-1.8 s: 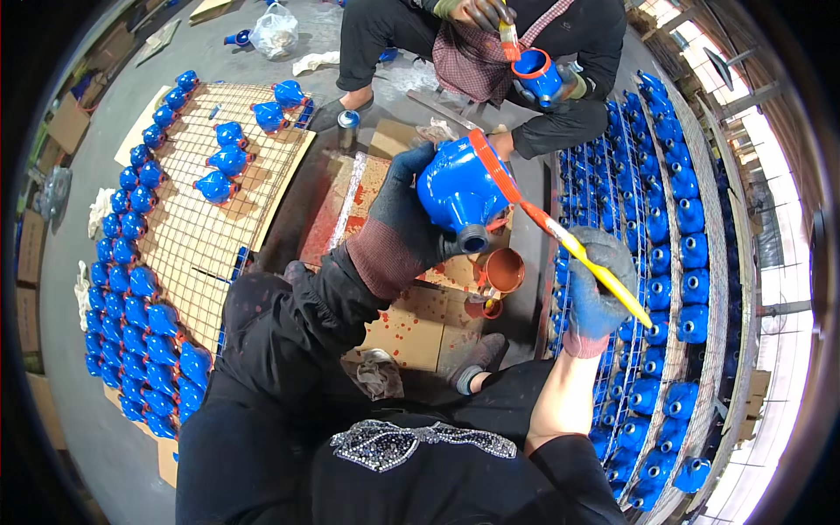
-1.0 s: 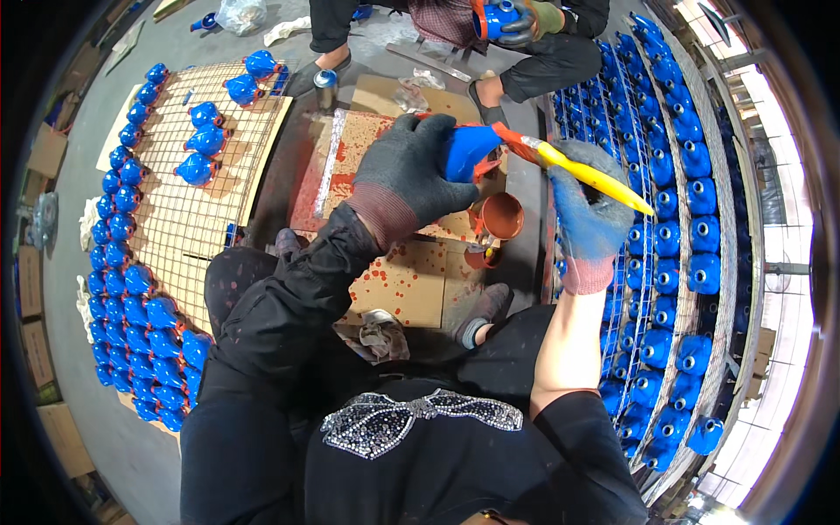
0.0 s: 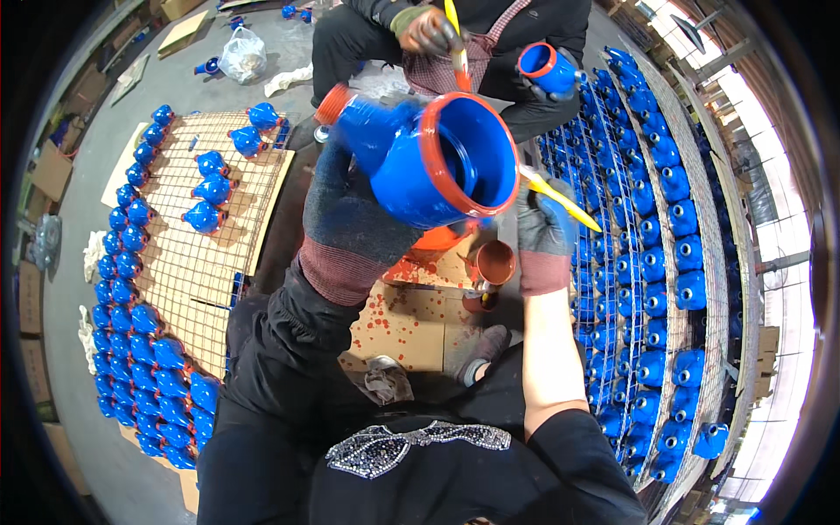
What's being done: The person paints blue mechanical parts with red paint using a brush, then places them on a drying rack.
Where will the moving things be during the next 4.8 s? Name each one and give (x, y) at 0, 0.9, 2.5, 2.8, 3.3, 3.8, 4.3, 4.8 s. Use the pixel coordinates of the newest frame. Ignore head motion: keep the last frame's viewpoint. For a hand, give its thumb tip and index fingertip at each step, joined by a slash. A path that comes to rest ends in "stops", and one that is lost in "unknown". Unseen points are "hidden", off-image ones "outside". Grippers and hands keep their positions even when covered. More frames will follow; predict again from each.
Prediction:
blue valve housing: (436, 157) (471, 213) (492, 221) (482, 227) (424, 173) (444, 216) (427, 216) (424, 216)
yellow-handled paintbrush: (554, 196) (557, 215) (575, 200) (577, 207) (641, 248) (701, 339) (711, 338) (711, 338)
left hand: (378, 152)/(403, 108) (466, 246)/(461, 182) (444, 177)/(496, 186) (436, 181)/(488, 188) (390, 147)/(445, 157) (407, 178)/(458, 188) (388, 183)/(438, 191) (380, 182)/(432, 187)
right hand: (539, 197)/(545, 180) (536, 219)/(541, 205) (586, 220)/(595, 196) (585, 220)/(584, 195) (638, 245)/(649, 236) (706, 347)/(711, 335) outside unknown

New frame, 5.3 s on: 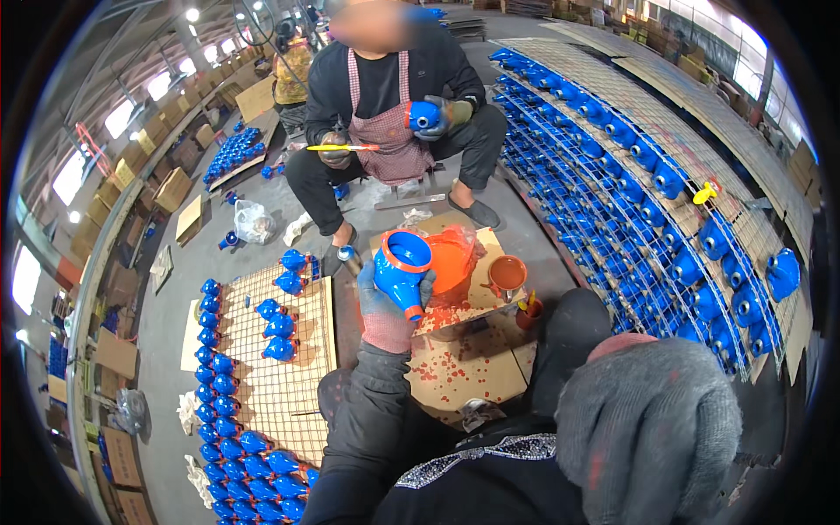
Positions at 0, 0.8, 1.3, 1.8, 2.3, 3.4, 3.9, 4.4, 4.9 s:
blue valve housing: (402, 268) (394, 273) (406, 270) (439, 269) (455, 278) (462, 283) (342, 324) (332, 444) (260, 421)
spray can: hidden hidden hidden (634, 361) (606, 314) (583, 316) hidden hidden hidden
left hand: (367, 261)/(403, 248) (358, 264)/(393, 251) (364, 263)/(404, 249) (419, 249)/(445, 237) (417, 266)/(444, 243) (424, 265)/(454, 246) (328, 345)/(342, 308) (335, 433)/(320, 434) (272, 413)/(255, 423)
right hand: (717, 493)/(677, 515) (671, 461)/(645, 477) (603, 405)/(603, 398) (631, 376)/(641, 345) (619, 314)/(649, 258) (573, 311)/(572, 255) (608, 342)/(616, 323) (567, 333)/(570, 314) (514, 306)/(515, 291)

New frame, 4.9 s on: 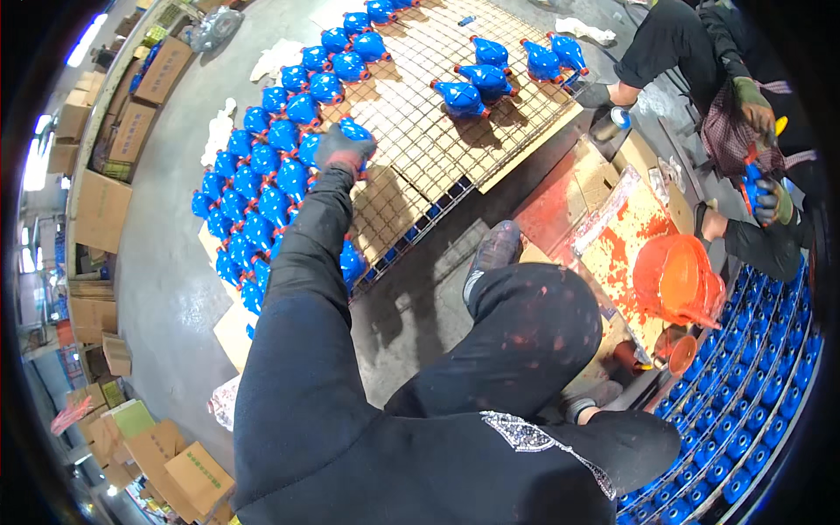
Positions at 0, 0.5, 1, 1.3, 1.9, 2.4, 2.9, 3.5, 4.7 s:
blue valve housing: (352, 139) (340, 122) stops
yellow-handled paintbrush: (718, 520) (718, 520) (718, 520) (718, 520) (718, 520) hidden hidden (763, 456) (758, 358)
blue valve housing: outside outside outside outside outside outside outside (683, 397) (719, 234)
left hand: (375, 144)/(342, 133) (357, 119)/(326, 119) (428, 221)/(427, 215) (445, 197)/(454, 191) outside outside (686, 486)/(689, 486) (742, 400)/(727, 422) (749, 316)/(755, 267)
right hand: (639, 351)/(652, 343) (645, 330)/(654, 321) (632, 336)/(638, 325) (654, 457)/(663, 450) unknown

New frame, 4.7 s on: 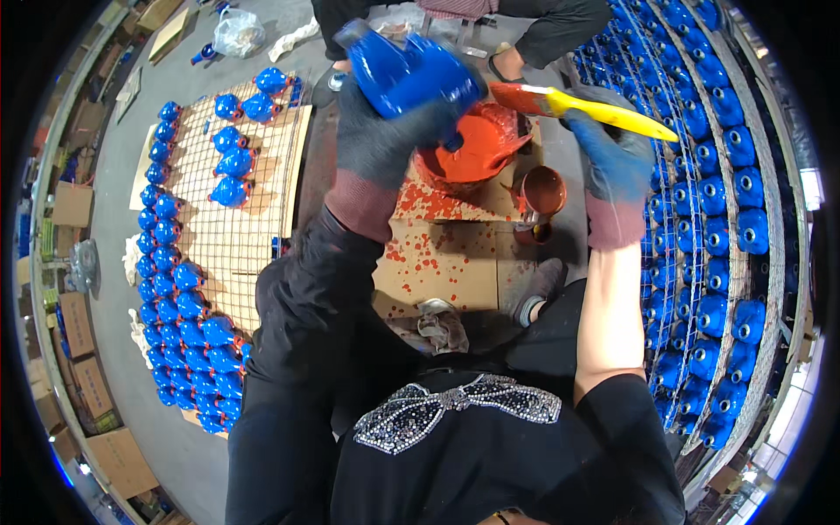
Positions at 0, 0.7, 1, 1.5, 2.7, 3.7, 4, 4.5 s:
yellow-handled paintbrush: (584, 110) (630, 141) (613, 153) (587, 150) (610, 167) (599, 143) (582, 155) (596, 150)
blue valve housing: (409, 81) (498, 129) (459, 120) (455, 146) (475, 157) (471, 159) (477, 163) (472, 193)
left hand: (448, 105)/(422, 64) (500, 162)/(500, 90) (469, 104)/(478, 92) (389, 116)/(487, 119) (481, 196)/(477, 127) (468, 196)/(452, 129) (470, 203)/(460, 136) (449, 161)/(478, 155)
right hand: (570, 116)/(577, 91) (614, 145)/(632, 114) (605, 157)/(620, 138) (597, 171)/(610, 149) (584, 176)/(599, 147) (579, 152)/(587, 125) (559, 165)/(566, 140) (607, 172)/(610, 144)

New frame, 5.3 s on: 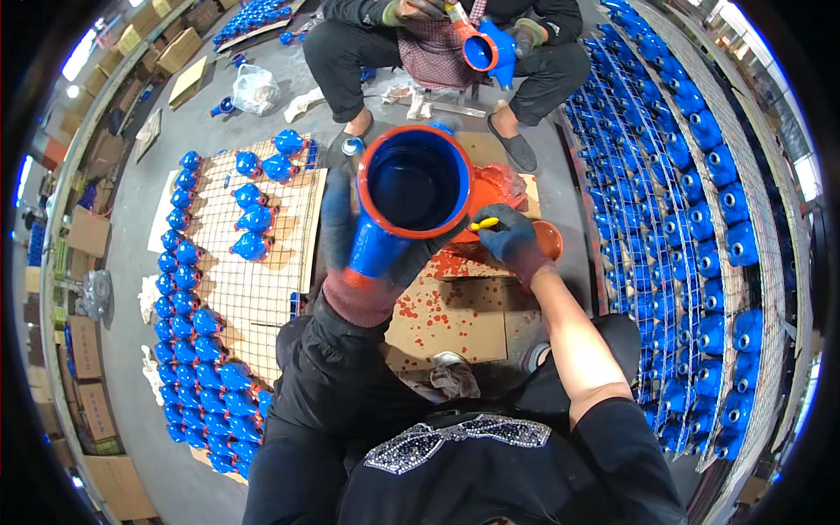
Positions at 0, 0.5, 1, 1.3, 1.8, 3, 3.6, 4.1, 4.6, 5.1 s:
yellow-handled paintbrush: (480, 226) (555, 195) (566, 206) (585, 209) (570, 213) (521, 226) (511, 213) (440, 235) (291, 294) (203, 330)
blue valve housing: (409, 194) (449, 206) (487, 228) (491, 228) (490, 240) (260, 335) (237, 343) stops
left hand: (337, 181)/(406, 149) (468, 226)/(433, 186) (485, 256)/(474, 203) (507, 251)/(480, 201) (442, 202)/(511, 212) (267, 327)/(253, 332) (246, 335)/(229, 346) (259, 323)/(250, 326) (324, 338)/(327, 313) (208, 342)/(204, 339)
right hand: (482, 231)/(479, 220) (538, 205)/(538, 197) (548, 213)/(551, 195) (577, 217)/(581, 195) (555, 226)/(557, 210) (511, 231)/(509, 222) (501, 218)/(496, 207) (432, 235)/(415, 212) (322, 331)/(278, 313) (311, 355)/(279, 339)

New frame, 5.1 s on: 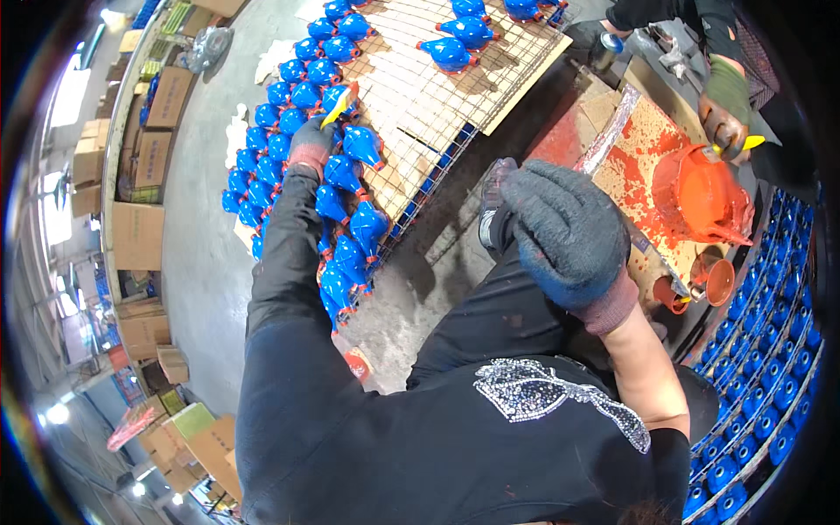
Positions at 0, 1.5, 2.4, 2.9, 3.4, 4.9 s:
yellow-handled paintbrush: (337, 108) (632, 164) (567, 80) (344, 112) (349, 118) (727, 506)
left hand: (336, 123)/(331, 117) (573, 203)/(588, 210) (546, 124)/(540, 110) (333, 121)/(328, 118) (334, 126)/(329, 124) (711, 346)/(712, 346)
right hand: (533, 229)/(516, 186) (651, 261)/(665, 217) (705, 333)/(722, 308) (674, 294)/(678, 262) (668, 282)/(670, 254) (720, 497)/(729, 492)

